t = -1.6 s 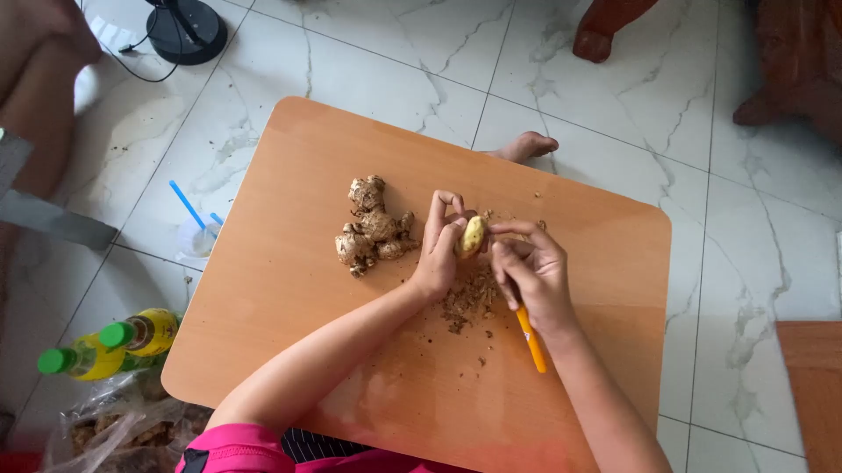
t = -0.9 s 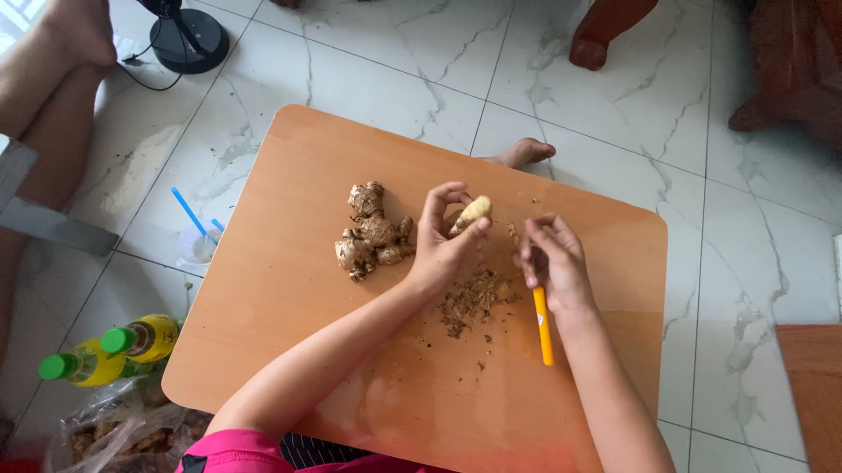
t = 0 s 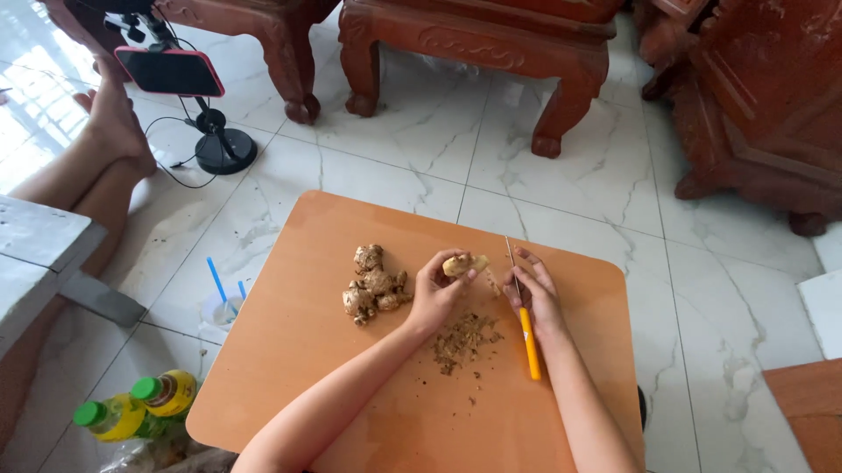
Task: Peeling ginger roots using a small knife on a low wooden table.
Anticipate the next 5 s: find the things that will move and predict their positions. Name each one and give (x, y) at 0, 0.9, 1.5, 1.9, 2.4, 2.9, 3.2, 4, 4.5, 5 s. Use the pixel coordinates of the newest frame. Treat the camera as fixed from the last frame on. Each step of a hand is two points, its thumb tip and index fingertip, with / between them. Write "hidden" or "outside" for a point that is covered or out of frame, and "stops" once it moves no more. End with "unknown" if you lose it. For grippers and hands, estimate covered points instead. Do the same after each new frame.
partly peeled ginger piece: (463, 265) (470, 284) stops
small knife with yellow-orange handle: (522, 310) (499, 327) (504, 326) (503, 330) (518, 352) (508, 326) stops
left hand: (480, 275)/(468, 252) (456, 269)/(479, 267) (458, 269)/(482, 266) (456, 269)/(479, 267) (451, 268)/(474, 263) (454, 266)/(474, 256) (461, 269)/(481, 259) (464, 270)/(484, 260) (459, 269)/(477, 257) (456, 272)/(472, 260)
right hand: (519, 268)/(521, 248) (482, 323)/(475, 295) (482, 319)/(472, 304) (482, 315)/(470, 302) (510, 305)/(494, 280) (489, 316)/(483, 289) (490, 314)/(477, 296) (492, 316)/(477, 298) (488, 309)/(475, 291) (487, 311)/(474, 291)

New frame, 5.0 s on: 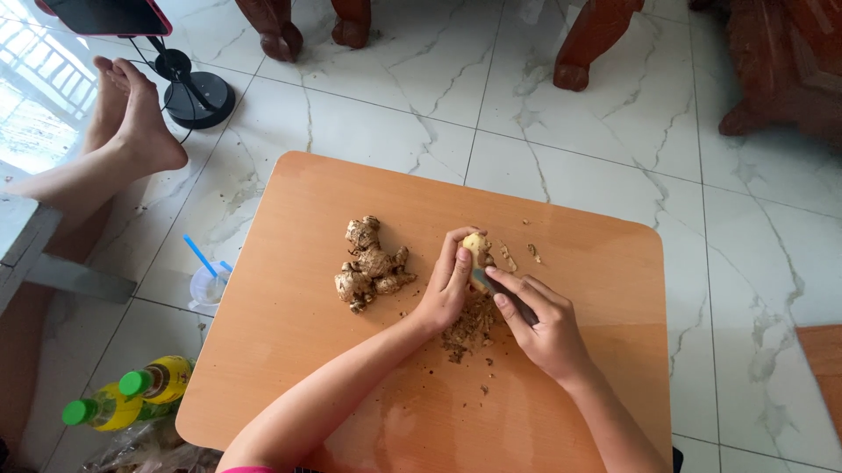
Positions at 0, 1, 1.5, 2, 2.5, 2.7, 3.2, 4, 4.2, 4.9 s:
small knife with yellow-orange handle: (525, 311) (526, 312) (529, 311) (533, 310) (537, 308) (537, 309) (540, 313) (538, 325) (536, 328) (543, 325)
left hand: (462, 247)/(481, 231) (467, 252)/(480, 229) (469, 255)/(475, 231) (472, 255)/(474, 232) (478, 259)/(478, 234) (477, 263)/(475, 237) (485, 269)/(475, 243) (485, 268)/(474, 252) (488, 269)/(476, 253) (484, 258)/(483, 237)
right hand: (499, 296)/(485, 273) (504, 290)/(491, 264) (507, 288)/(494, 260) (511, 286)/(497, 257) (515, 284)/(499, 255) (514, 284)/(500, 255) (516, 285)/(504, 252) (518, 290)/(505, 263) (512, 289)/(505, 254) (534, 279)/(525, 246)

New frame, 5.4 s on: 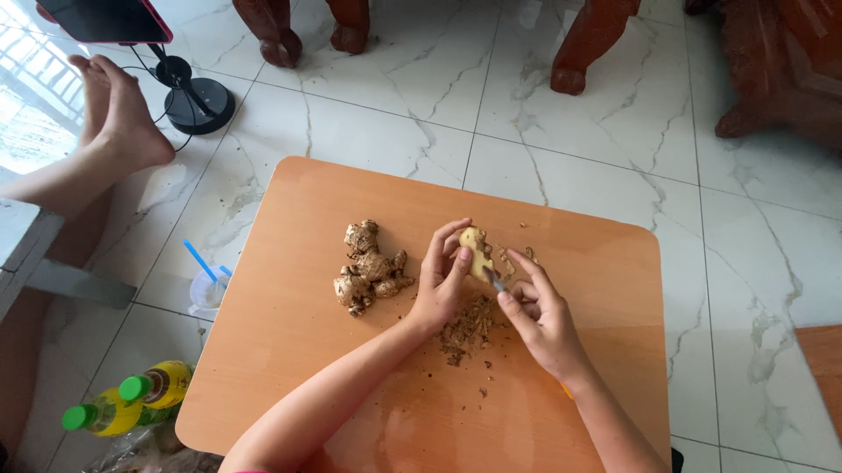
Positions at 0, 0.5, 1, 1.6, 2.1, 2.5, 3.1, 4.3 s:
left hand: (465, 248)/(467, 218) (475, 256)/(469, 209) (489, 261)/(476, 214) (496, 270)/(478, 226) (495, 270)/(472, 244) (491, 275)/(469, 253) (491, 271)/(474, 228) (494, 273)/(479, 221)
right hand: (504, 295)/(508, 248) (513, 287)/(520, 285) (507, 287)/(513, 251) (508, 287)/(499, 255) (505, 285)/(496, 252) (506, 290)/(495, 255) (507, 291)/(506, 248) (509, 290)/(507, 249)

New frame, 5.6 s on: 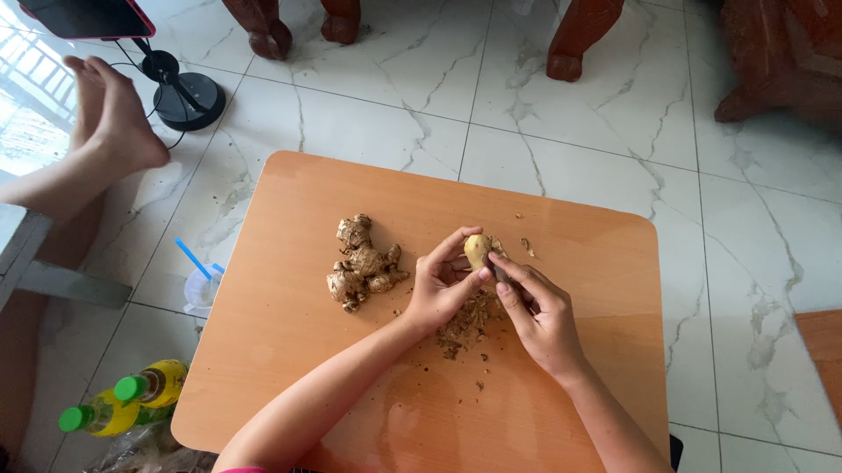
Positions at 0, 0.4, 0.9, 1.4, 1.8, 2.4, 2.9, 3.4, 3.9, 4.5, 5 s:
partly peeled ginger piece: (479, 255) (477, 259) (481, 259) (455, 235) (453, 231) (471, 244) (511, 185) (499, 220) (499, 237) (495, 237) (472, 203)
small knife with yellow-orange handle: (528, 307) (528, 309) (533, 323) (553, 319) (542, 310) (579, 265) (612, 256) (595, 315) (581, 325) (579, 326) (559, 271)
left hand: (489, 270)/(479, 225) (487, 271)/(479, 235) (484, 261)/(477, 221) (440, 234)/(437, 197) (455, 237)/(450, 197) (489, 259)/(476, 227) (497, 170)/(492, 121) (478, 178)/(508, 160) (455, 201)/(496, 173) (455, 201)/(490, 174) (435, 172)/(476, 171)
right hand: (504, 285)/(493, 255) (508, 284)/(495, 256) (518, 276)/(511, 243) (520, 272)/(519, 246) (558, 252)/(531, 236) (558, 227)/(564, 171) (574, 246)/(571, 189) (548, 312)/(534, 256) (541, 322)/(521, 277) (537, 319)/(517, 283) (552, 202)/(530, 174)

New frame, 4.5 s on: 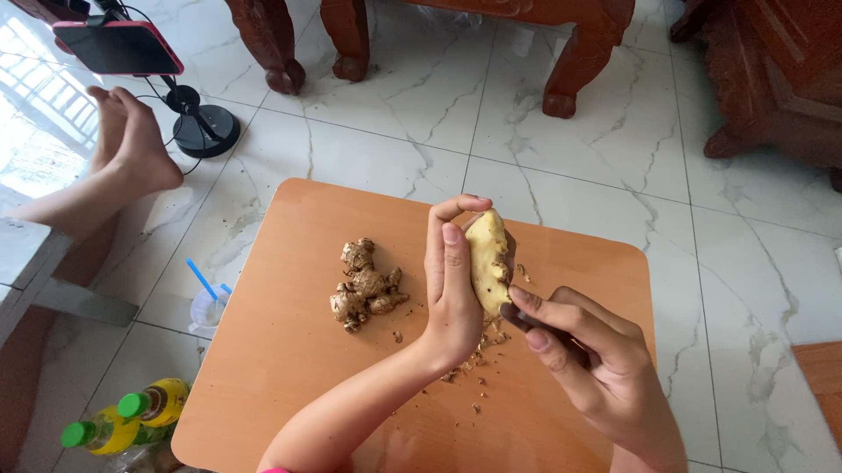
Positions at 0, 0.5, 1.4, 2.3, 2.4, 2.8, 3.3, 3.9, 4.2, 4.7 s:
partly peeled ginger piece: (489, 261) (470, 230) (468, 253) (471, 251) stops
small knife with yellow-orange handle: (568, 346) (553, 296) (514, 282) (514, 287) stops
left hand: (453, 228)/(485, 204) (437, 201)/(474, 201) (457, 226)/(477, 221) (466, 227)/(488, 217) (467, 228)/(490, 216) stops
right hand: (529, 339)/(510, 305) (545, 230)/(525, 204) (485, 287)/(472, 254) (481, 285)/(466, 268) (478, 286)/(465, 269) (476, 285)/(464, 275) (477, 283)/(466, 276) (475, 284)/(466, 279) (475, 283)/(470, 283) (481, 282)/(472, 284)

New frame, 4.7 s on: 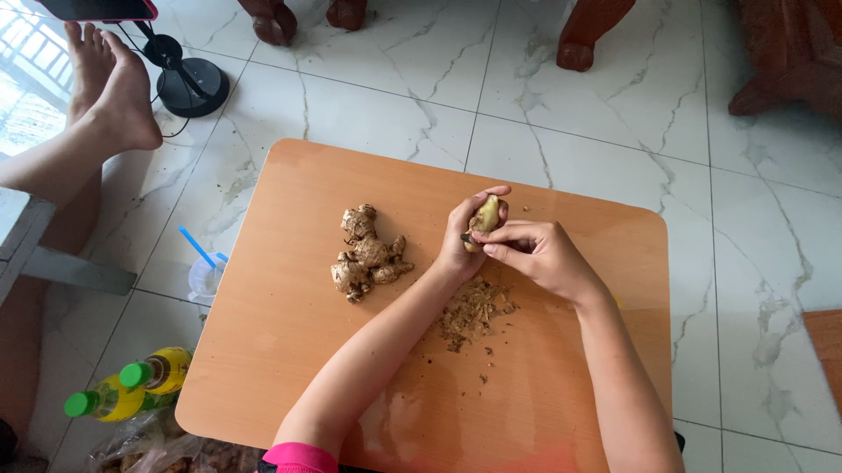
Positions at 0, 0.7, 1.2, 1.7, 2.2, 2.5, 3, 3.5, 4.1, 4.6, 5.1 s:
small knife with yellow-orange handle: (529, 258) (535, 269) (553, 258) (544, 265) (537, 270) (539, 271) (549, 275) (549, 273) (544, 268) (543, 265) (568, 269)
left hand: (481, 194)/(507, 182) (487, 197)/(511, 187) (496, 204)/(517, 193) (491, 200)/(516, 191) (493, 200)/(516, 196) (494, 201)/(517, 198) (499, 203)/(520, 200) (497, 202)/(518, 200) (491, 197)/(513, 193) stops
right hand: (490, 250)/(480, 252) (495, 241)/(490, 235) (522, 219)/(516, 209) (513, 263)/(516, 255) (491, 260)/(477, 232) (488, 266)/(475, 238) (495, 271)/(480, 248) (490, 267)/(481, 254) (487, 259)/(480, 253) (488, 252)/(480, 245) (516, 267)/(504, 230)

